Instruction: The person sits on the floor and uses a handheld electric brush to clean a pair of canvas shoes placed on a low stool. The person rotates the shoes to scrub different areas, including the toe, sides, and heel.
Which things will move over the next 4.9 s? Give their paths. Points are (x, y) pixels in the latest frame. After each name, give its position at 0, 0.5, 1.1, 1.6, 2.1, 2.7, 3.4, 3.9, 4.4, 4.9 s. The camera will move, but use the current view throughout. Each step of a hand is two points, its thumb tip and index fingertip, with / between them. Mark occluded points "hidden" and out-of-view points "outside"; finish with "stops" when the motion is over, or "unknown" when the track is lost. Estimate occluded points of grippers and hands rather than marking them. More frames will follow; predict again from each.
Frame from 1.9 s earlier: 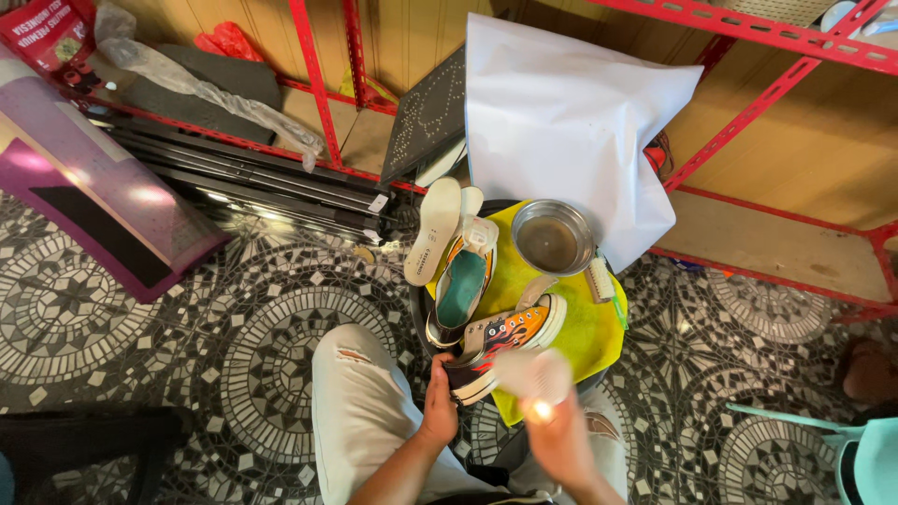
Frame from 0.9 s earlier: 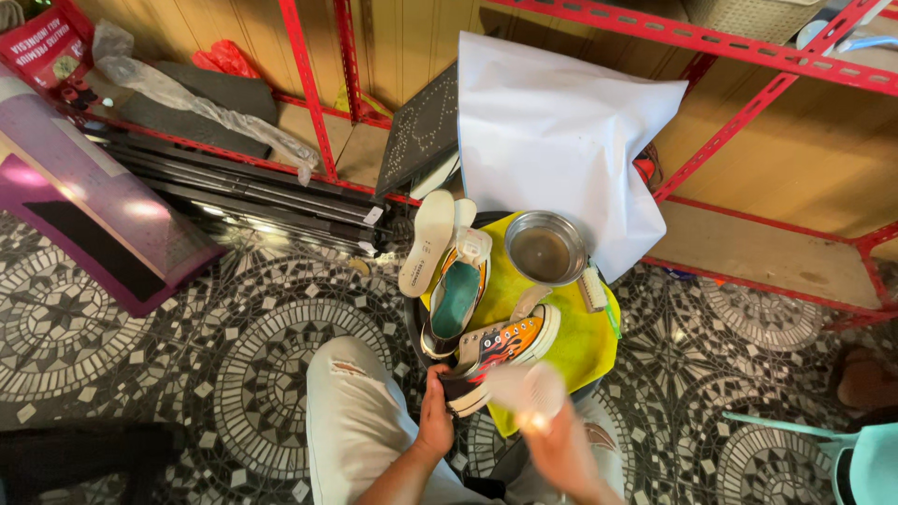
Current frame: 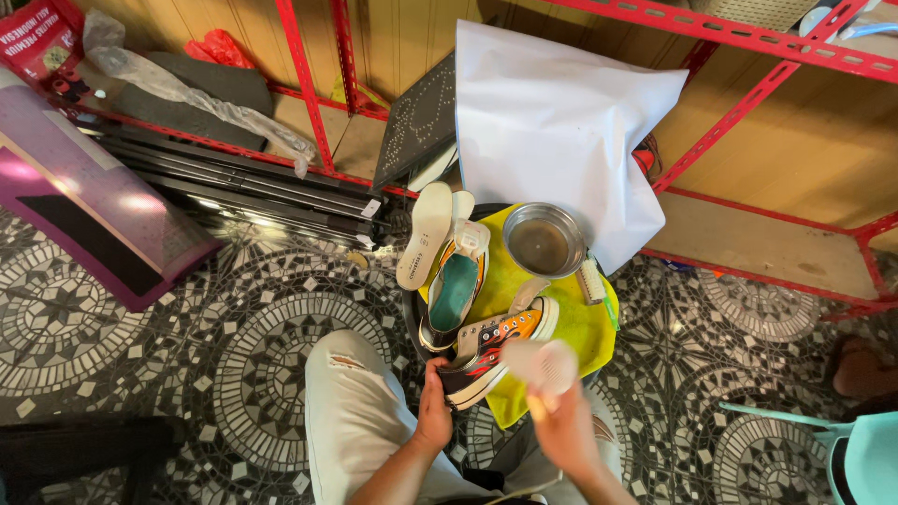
pale pink hair dryer: (540, 366) (580, 393) (545, 400) (561, 393) (562, 386) (561, 387) (556, 396) (597, 380) (614, 391) (657, 413)
black canvas sneaker with flame print: (495, 351) (502, 354) (507, 385) (508, 387) (508, 387) (510, 388) (511, 387) (512, 386) (518, 377) (534, 353)
left hand: (429, 374)/(451, 368) (477, 385)/(453, 372) (479, 411)/(456, 390) (482, 416)/(457, 392) (481, 415)/(459, 393) (463, 399)/(457, 395) (457, 395)/(457, 394) (458, 395)/(458, 394) (466, 390)/(461, 390) (532, 404)/(520, 377)
right hand: (532, 394)/(556, 360) (565, 418)/(584, 395) (535, 424)/(562, 398) (547, 417)/(576, 395) (551, 411)/(579, 390) (550, 411)/(581, 388) (545, 419)/(573, 394) (577, 400)/(603, 380) (600, 409)/(608, 405) (649, 428)/(638, 410)

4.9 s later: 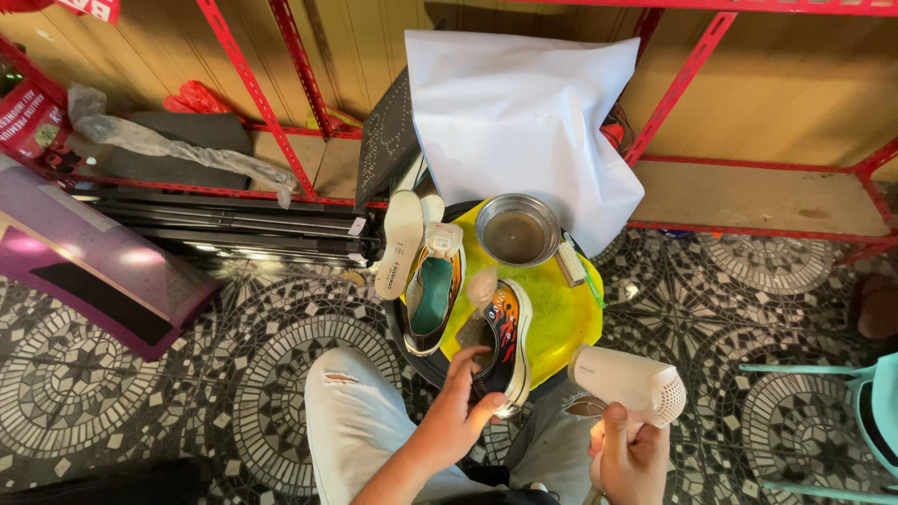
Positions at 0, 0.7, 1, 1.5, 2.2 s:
pale pink hair dryer: (627, 386) (595, 422) (597, 417) (638, 415) (626, 403)
black canvas sneaker with flame print: (501, 344) (510, 342) (510, 340) (514, 342) (520, 348)
left hand: (502, 394)/(493, 369) (524, 375)/(527, 385) (526, 373)/(542, 369) (530, 372)/(544, 379) (541, 345)/(502, 371)
right hand: (617, 402)/(612, 385) (585, 445)/(610, 423) (589, 441)/(607, 428) (617, 439)/(636, 413) (610, 426)/(611, 411)

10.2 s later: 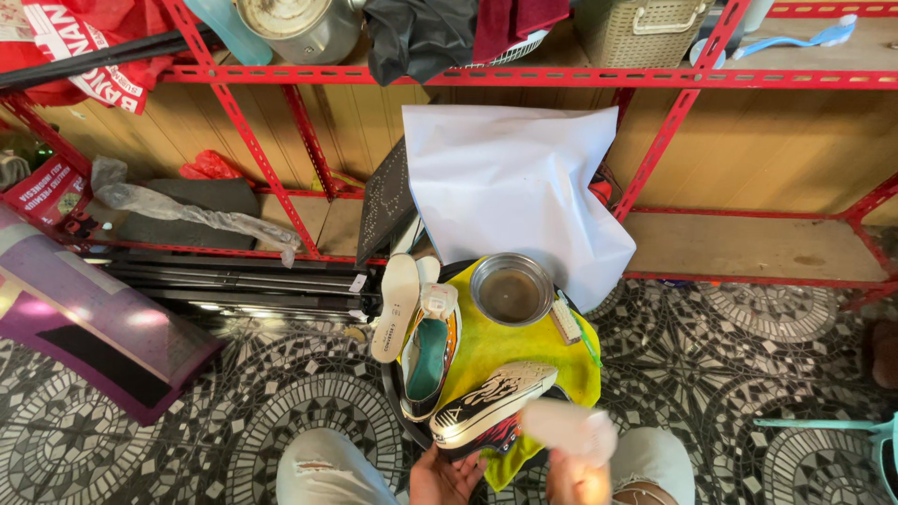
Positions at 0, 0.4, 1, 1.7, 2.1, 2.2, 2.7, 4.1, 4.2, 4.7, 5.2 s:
pale pink hair dryer: (568, 431) (614, 431) (596, 416) (575, 405) (535, 416) (544, 413) (561, 397) (601, 419) (600, 421) (610, 431) (619, 435)
black canvas sneaker with flame print: (492, 410) (496, 403) (488, 392) (481, 399) (479, 397) (479, 401) (482, 401) (478, 425) (480, 424) (478, 420) (475, 431)
left hand: (436, 439)/(464, 434) (433, 414)/(472, 407) (465, 412)/(473, 415) (490, 405)/(492, 397) (469, 405)/(504, 399) (468, 405)/(505, 396) (471, 406)/(501, 398) (481, 401)/(493, 403) (485, 394)/(502, 403) (494, 446)/(496, 440) (530, 432)/(526, 406)
right hand: (567, 445)/(558, 444) (587, 450)/(598, 443) (580, 434)/(577, 436) (559, 429)/(573, 420) (531, 438)/(556, 406) (539, 432)/(565, 401) (545, 416)/(569, 407) (589, 431)/(584, 459) (590, 432)/(579, 472) (602, 440)/(601, 442) (610, 446)/(613, 449)

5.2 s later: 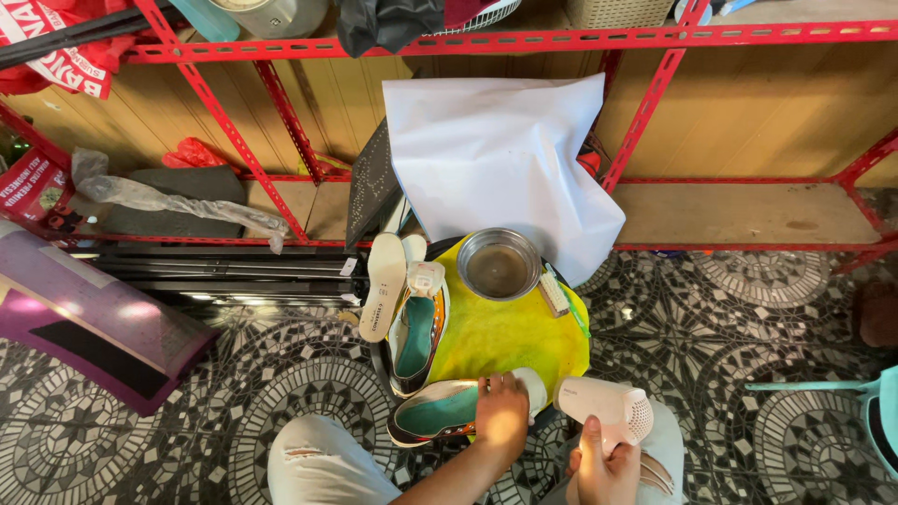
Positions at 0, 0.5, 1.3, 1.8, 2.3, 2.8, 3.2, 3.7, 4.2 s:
pale pink hair dryer: (605, 407) (585, 405) (540, 385) (484, 391) (479, 390) (506, 396) (517, 412) (555, 405) (520, 405)
left hand: (520, 408)/(516, 382) (471, 382)/(477, 384) (453, 373)/(483, 384) (418, 370)/(481, 376) (415, 375)/(488, 375) (413, 383)/(484, 380) (410, 388)/(481, 387) (465, 401)/(476, 398) (461, 432)/(469, 403)
right hand: (595, 418)/(600, 421) (576, 418)/(569, 426) (530, 405)/(539, 404) (481, 414)/(506, 381) (477, 412)/(500, 379) (501, 419)/(519, 391) (517, 436)/(536, 407) (545, 426)/(550, 418) (520, 428)/(532, 407)

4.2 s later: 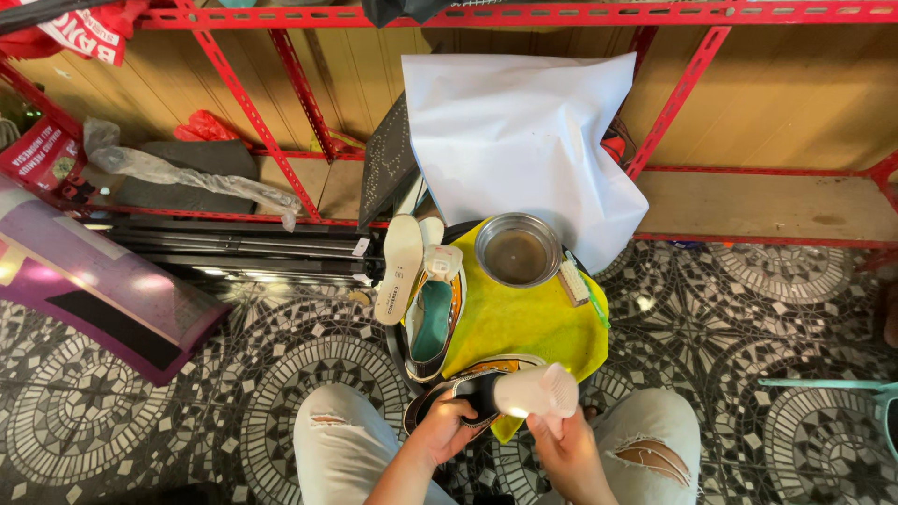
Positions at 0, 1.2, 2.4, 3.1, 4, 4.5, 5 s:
pale pink hair dryer: (537, 393) (529, 396) (512, 412) (507, 405) (525, 397) (552, 394) (527, 407)
left hand: (476, 417)/(484, 388) (472, 385)/(500, 378) (438, 373)/(494, 378) (420, 375)/(495, 381) stops
right hand: (538, 416)/(550, 394) (534, 414)/(564, 376) (514, 435)/(537, 386) (510, 428)/(529, 387) (527, 421)/(539, 382) (540, 420)/(564, 388) (528, 428)/(546, 389)

